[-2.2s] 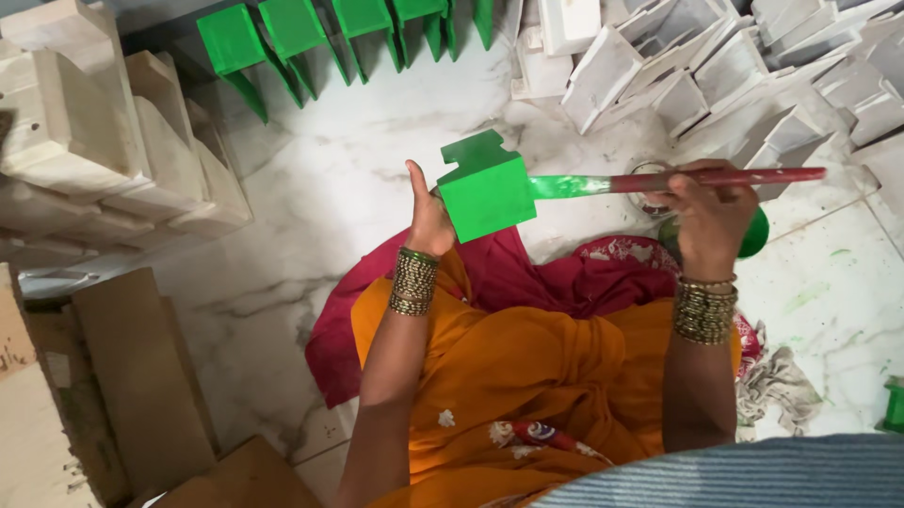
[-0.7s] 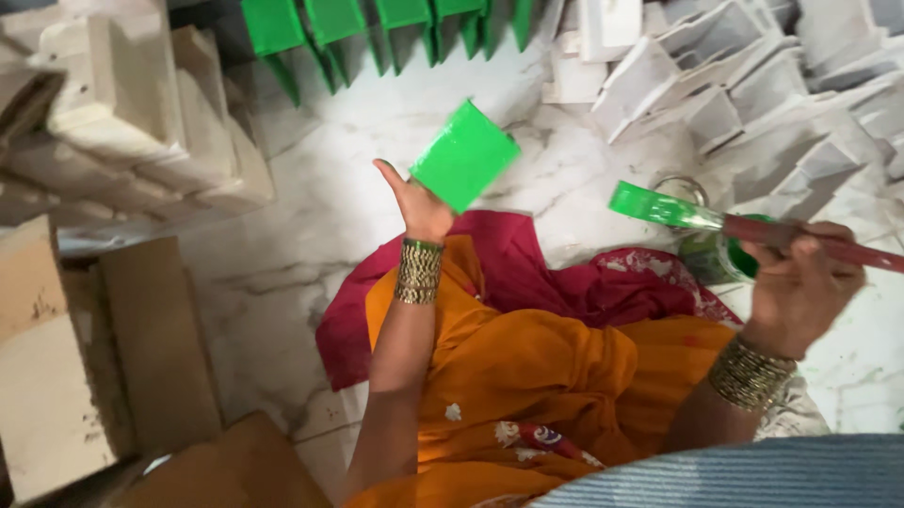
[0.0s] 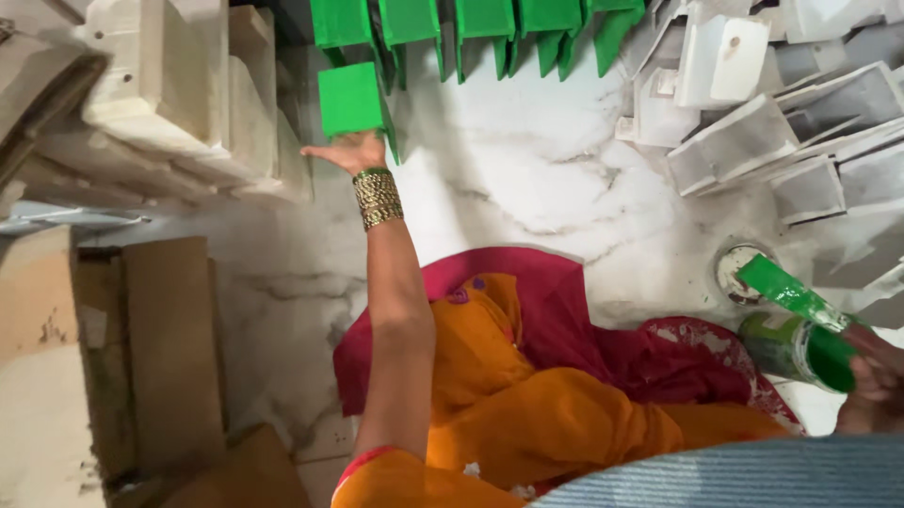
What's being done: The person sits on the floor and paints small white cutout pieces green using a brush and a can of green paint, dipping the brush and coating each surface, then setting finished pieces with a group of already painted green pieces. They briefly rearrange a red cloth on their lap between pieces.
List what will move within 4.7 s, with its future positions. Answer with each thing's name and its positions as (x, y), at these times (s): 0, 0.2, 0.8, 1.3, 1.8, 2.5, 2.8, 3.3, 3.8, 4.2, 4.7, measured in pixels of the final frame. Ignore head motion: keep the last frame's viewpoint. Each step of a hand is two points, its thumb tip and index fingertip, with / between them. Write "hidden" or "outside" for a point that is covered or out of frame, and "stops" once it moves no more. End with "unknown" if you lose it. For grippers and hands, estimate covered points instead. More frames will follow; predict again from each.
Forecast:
fully green cutout piece: (353, 102) (352, 61) (341, 43) (333, 21) (323, 43) stops
red-handled paintbrush: (855, 333) (837, 285) (820, 255) (810, 247) (885, 329) outside outside outside (896, 405) outside outside
red embroidered cloth: (558, 317) (558, 317) (558, 317) (558, 317) (558, 317) (619, 266) (592, 265) (628, 276) (611, 268) (616, 269) (628, 276)
left hand: (281, 145)/(329, 96) (279, 93)/(326, 44) (269, 71)/(313, 23) (254, 42)/outside (419, 105)/(446, 106) (603, 157)/(600, 157) (616, 276)/(607, 260) (686, 183)/(684, 185) (633, 235)/(637, 228) (608, 249)/(611, 240) (662, 219)/(662, 209)
right hand: (886, 374)/(888, 359) (866, 325)/(875, 308) (849, 286)/(854, 274) (849, 279)/(845, 272) outside outside outside outside (901, 385)/outside (886, 347)/outside outside

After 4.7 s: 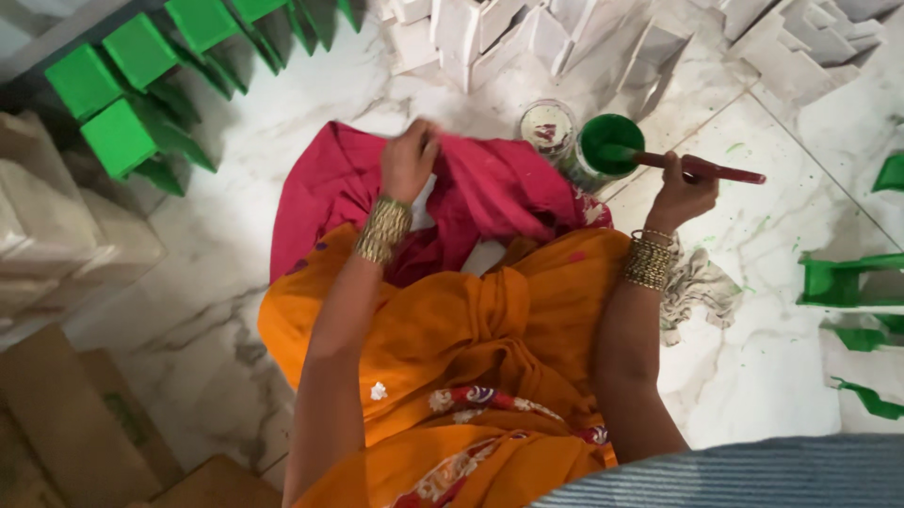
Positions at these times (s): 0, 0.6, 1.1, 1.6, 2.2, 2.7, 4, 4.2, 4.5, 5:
red-handled paintbrush: (678, 165) (674, 166) (669, 169) (694, 171) (682, 177) (675, 185) (655, 154) (657, 153) (646, 156) (646, 156)
red embroidered cloth: (445, 190) (442, 152) (428, 184) (443, 218) (436, 229) (446, 230) (477, 213) (477, 213) (478, 215) (458, 217)
left hand: (440, 134)/(435, 127) (411, 31)/(401, 32) (502, 217)/(501, 203) (578, 245)/(578, 234) (492, 267)/(496, 262) (505, 274)/(510, 268) (441, 211)/(430, 179) (439, 208)/(429, 180) (423, 203)/(410, 176) (324, 175)/(325, 178)
right hand: (672, 139)/(691, 146) (667, 143)/(682, 151) (663, 145)/(678, 152) (689, 144)/(701, 156) (673, 150)/(687, 162) (675, 159)/(686, 173) (686, 145)/(671, 141) (688, 145)/(673, 139) (686, 149)/(671, 143) (564, 205)/(574, 194)

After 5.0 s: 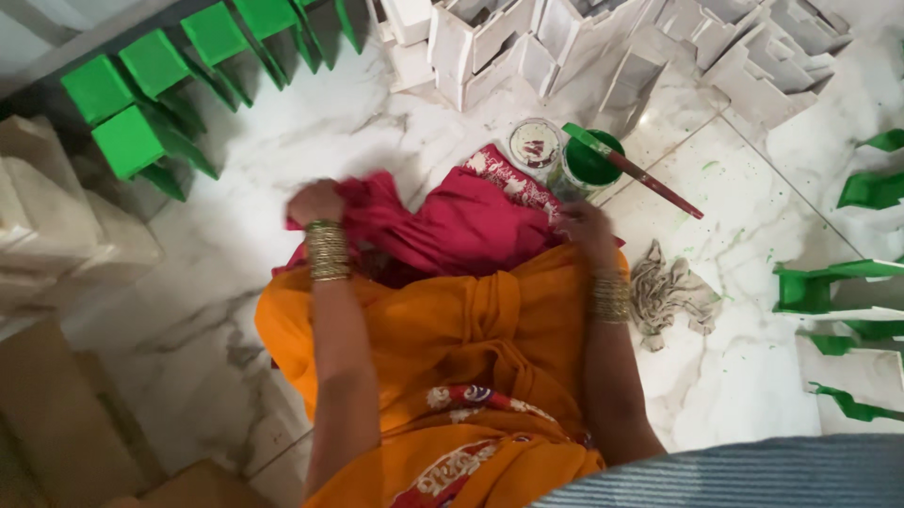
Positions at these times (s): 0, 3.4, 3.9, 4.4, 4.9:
red embroidered cloth: (452, 226) hidden hidden (330, 94) (382, 210)

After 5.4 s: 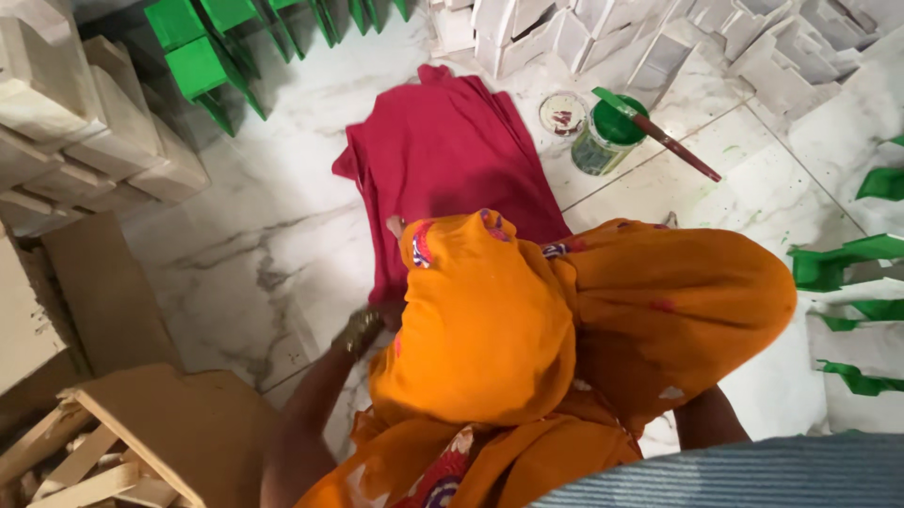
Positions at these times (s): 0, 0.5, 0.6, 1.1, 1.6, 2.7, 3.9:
white and green cutout piece: (843, 264) (843, 264) (843, 264) (843, 264) (892, 245) (794, 242) (710, 262)
left hand: (469, 287)/(487, 277) (360, 283)/(369, 269) (333, 245)/(340, 229) (449, 230)/(456, 195) (483, 264)/(481, 231) (555, 305)/(557, 298) (526, 208)/(536, 191)
right hand: (591, 265)/(581, 252) (685, 270)/(693, 249) (675, 277)/(692, 248) (594, 301)/(591, 262) (846, 252)/outside (804, 248)/(822, 241) outside

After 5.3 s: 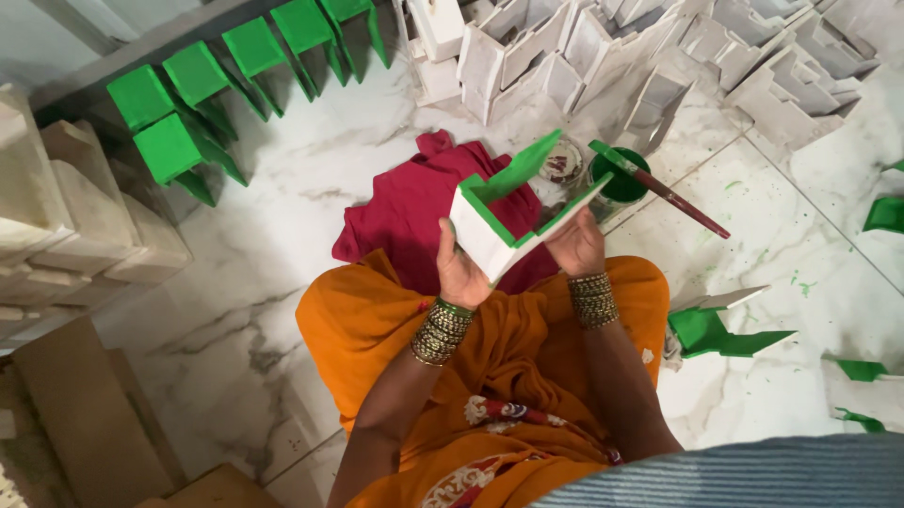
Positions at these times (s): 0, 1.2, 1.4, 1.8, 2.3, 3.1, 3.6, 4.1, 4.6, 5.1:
red-handled paintbrush: (658, 188) (657, 181) (667, 179) (695, 158) (640, 147) (605, 92) (577, 99) (596, 104) (636, 82) (644, 79)
white cutout piece with green interior: (516, 212) (454, 200) (456, 199) (446, 192) (443, 195) (496, 218) (493, 212) stops
left hand: (439, 222)/(475, 204) (419, 209)/(448, 189) (417, 200)/(446, 180) (483, 225)/(479, 210) (486, 238)/(482, 228) (456, 257)/(464, 243) (453, 253)/(465, 236) (450, 251)/(461, 234) (448, 251)/(453, 239) (446, 253)/(447, 239)
right hand: (587, 204)/(574, 191) (674, 171)/(665, 178) (694, 161)/(687, 163) (734, 166)/(722, 156) (649, 162)/(658, 146) (601, 112)/(601, 103) (569, 119)/(573, 109) (589, 126)/(592, 114) (629, 94)/(637, 86) (632, 88)/(637, 84)

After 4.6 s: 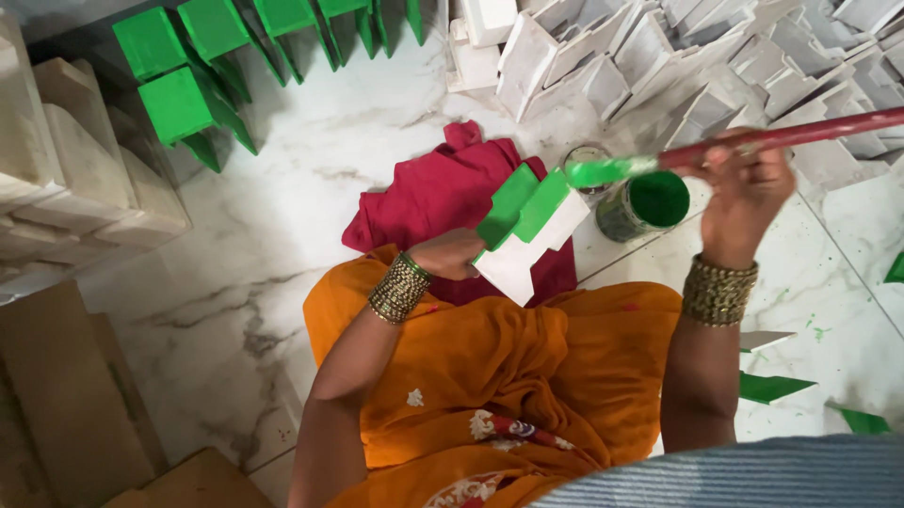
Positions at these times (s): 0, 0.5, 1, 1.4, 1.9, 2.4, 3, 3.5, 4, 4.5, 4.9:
red-handled paintbrush: (737, 145) (744, 143) (719, 139) (671, 177) (754, 186) (684, 179) (748, 132) (754, 143) (759, 145) (764, 165) (703, 174)
white cutout piece with green interior: (528, 230) (524, 229) (519, 223) (517, 225) (518, 215) (507, 198) (516, 205) stops
left hand: (475, 271)/(482, 258) (472, 272)/(474, 256) (472, 269)/(483, 250) (472, 269)/(477, 255) (472, 266)/(475, 245) (469, 252)/(468, 234) (476, 262)/(480, 244) (474, 261)/(476, 244) (473, 261)/(476, 246) (476, 260)/(481, 244) (471, 259)/(478, 237)
right hand: (715, 149)/(723, 141) (718, 141)/(723, 137) (706, 139)/(705, 134) (647, 187)/(653, 176) (737, 167)/(753, 166) (654, 187)/(652, 177) (707, 129)/(718, 118) (693, 144)/(713, 138) (703, 141)/(721, 132) (717, 154)/(732, 151) (675, 171)/(684, 165)

